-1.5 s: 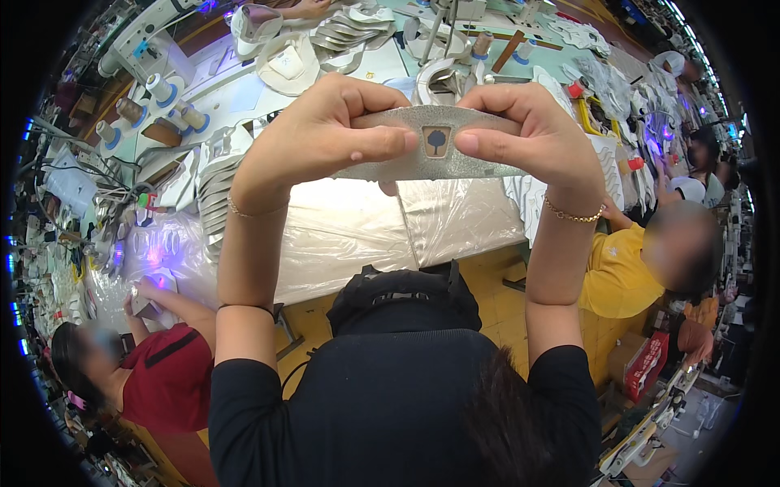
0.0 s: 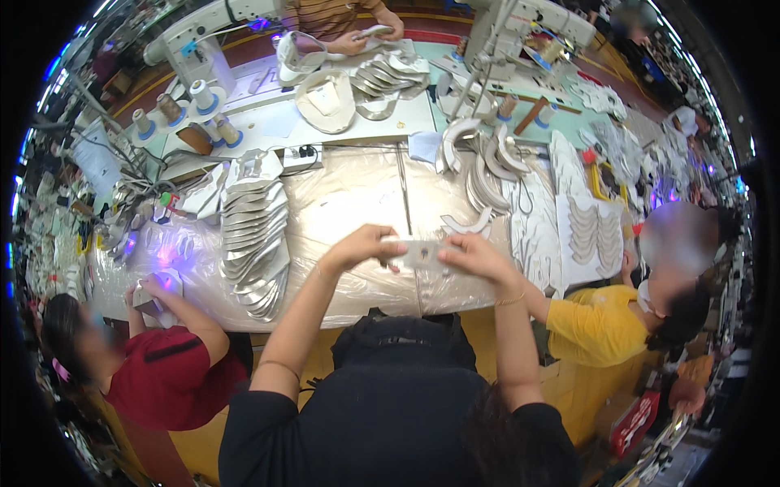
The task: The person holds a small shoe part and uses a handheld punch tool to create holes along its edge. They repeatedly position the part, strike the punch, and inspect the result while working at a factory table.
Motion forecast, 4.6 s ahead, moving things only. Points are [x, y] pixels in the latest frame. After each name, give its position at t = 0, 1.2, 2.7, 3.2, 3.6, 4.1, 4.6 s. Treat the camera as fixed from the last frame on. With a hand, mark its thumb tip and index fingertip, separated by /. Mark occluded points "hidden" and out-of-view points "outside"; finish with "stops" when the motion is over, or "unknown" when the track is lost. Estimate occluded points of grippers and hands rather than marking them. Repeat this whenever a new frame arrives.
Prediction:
grey shoe heel piece with tree logo: [423, 254] [428, 143] [398, 181] stops
left hand: [408, 248]/[402, 249] [392, 154]/[401, 140] [370, 218]/[381, 225] [334, 178]/[347, 174] [341, 184]/[355, 183] [345, 188]/[356, 191] [349, 191]/[360, 194]
right hand: [441, 255]/[445, 254] [461, 136]/[444, 130] [420, 193]/[418, 196] [431, 163]/[427, 170] [436, 163]/[431, 171] stops

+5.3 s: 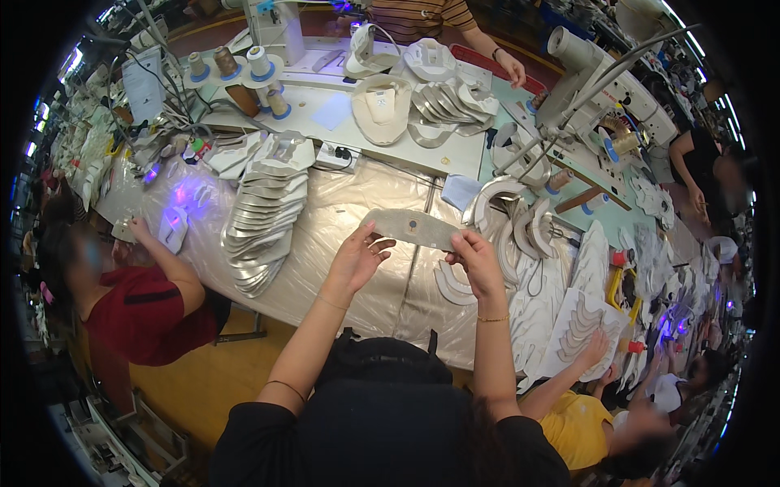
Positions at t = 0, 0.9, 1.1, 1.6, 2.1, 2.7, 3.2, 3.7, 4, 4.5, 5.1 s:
grey shoe heel piece with tree logo: [413, 228] [481, 213] [485, 212] [463, 227] [441, 288] [482, 257] [477, 155] [453, 91] [448, 84] [424, 23] [424, 23]
left hand: [370, 222]/[379, 226] [400, 190]/[429, 185] [400, 186]/[430, 182] [394, 200]/[406, 193] [432, 254]/[445, 245] [432, 245]/[435, 243] [383, 313]/[373, 278] [386, 322]/[383, 283] unknown
right hand: [455, 236]/[448, 239] [482, 197]/[459, 188] [485, 197]/[459, 187] [477, 243]/[450, 227] [438, 326]/[443, 236] [478, 292]/[501, 233] [450, 176]/[497, 151] [433, 115]/[477, 99] [429, 109]/[474, 94] [406, 134]/[458, 99] [380, 302]/[383, 292]

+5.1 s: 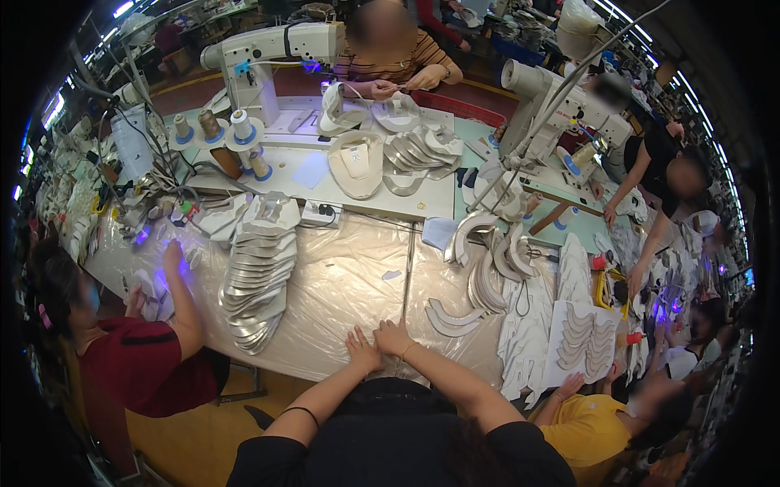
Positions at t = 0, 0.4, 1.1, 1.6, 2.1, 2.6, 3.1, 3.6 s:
grey shoe heel piece with tree logo: [401, 89] [401, 89] [401, 89] [401, 89] [401, 89] [401, 89] [401, 89] [386, 199]

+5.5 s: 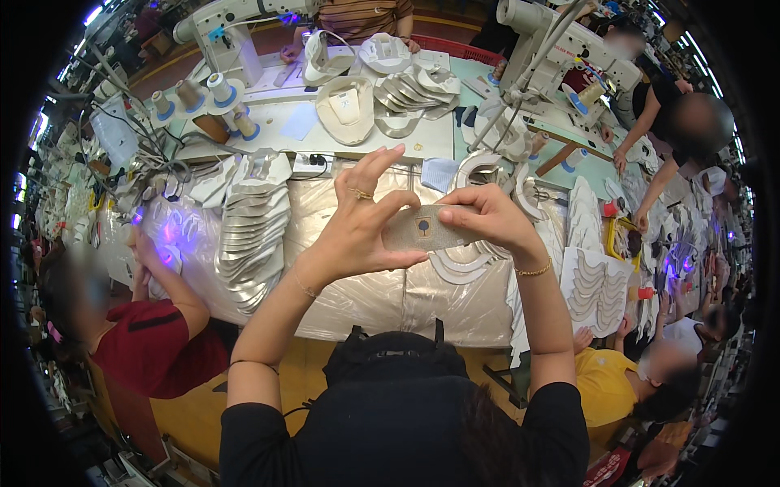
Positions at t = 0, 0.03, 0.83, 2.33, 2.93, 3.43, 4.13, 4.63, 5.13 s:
grey shoe heel piece with tree logo: [424, 228] [424, 227] [426, 218] [424, 216] [424, 208] [424, 212] [432, 215] [431, 209] [435, 209]
left hand: [416, 252]/[412, 209] [416, 252]/[413, 209] [417, 234]/[413, 200] [325, 178]/[322, 83] unknown
right hand: [443, 215]/[435, 216] [442, 214]/[435, 215] [445, 207]/[439, 209] [472, 207]/[433, 208] [467, 193]/[436, 208] [465, 200]/[430, 207] [474, 205]/[446, 209] [468, 193]/[443, 202] [470, 193]/[444, 199]

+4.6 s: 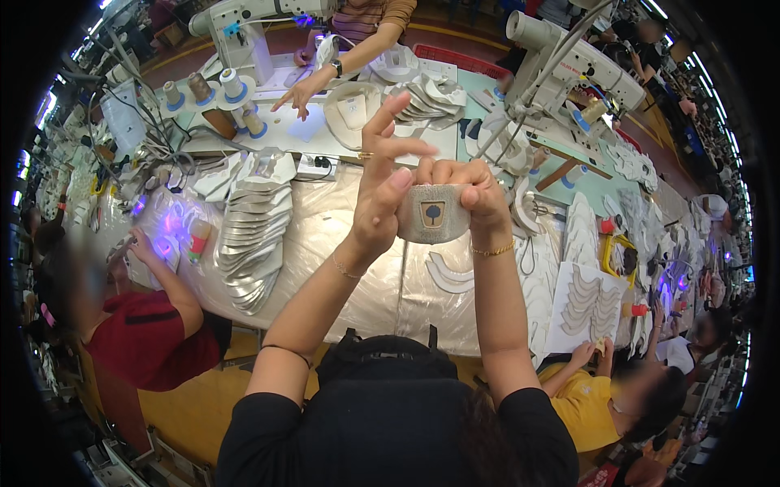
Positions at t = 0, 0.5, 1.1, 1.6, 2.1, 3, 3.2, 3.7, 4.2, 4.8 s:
left hand: [403, 179]/[430, 142] [410, 178]/[427, 181] [430, 203]/[426, 188] [431, 209]/[421, 194] [430, 206]/[425, 198] unknown

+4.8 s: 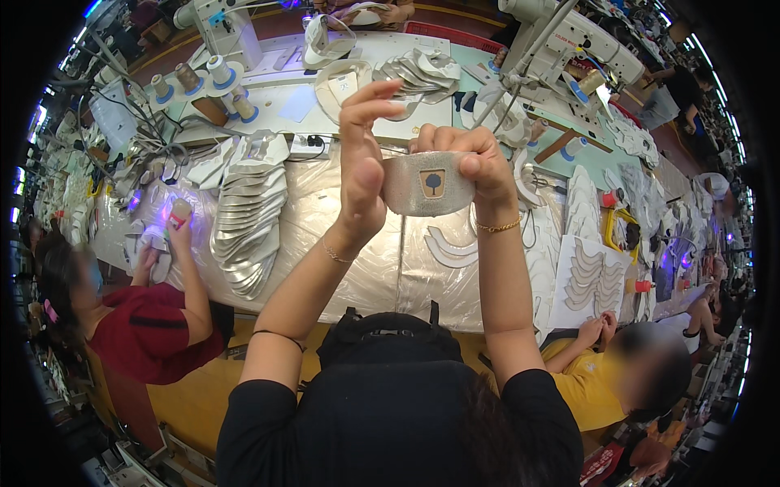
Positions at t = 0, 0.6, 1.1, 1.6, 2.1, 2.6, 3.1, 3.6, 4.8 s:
grey shoe heel piece with tree logo: [431, 184] [430, 183] [408, 176] [391, 230] [392, 244] [388, 180] [393, 178] [399, 187] [411, 178]
left hand: [378, 163]/[404, 112] [369, 161]/[381, 87] [364, 133]/[353, 105] outside outside outside [279, 429]/[380, 428] [346, 191]/[379, 172] [353, 176]/[390, 157]
right hand: [464, 169]/[440, 172] [465, 168]/[442, 173] [436, 165]/[433, 178] [401, 237]/[396, 235] [400, 253]/[399, 248] [421, 193]/[413, 186] [445, 174]/[431, 163] [461, 169]/[443, 158] [483, 155]/[452, 148]

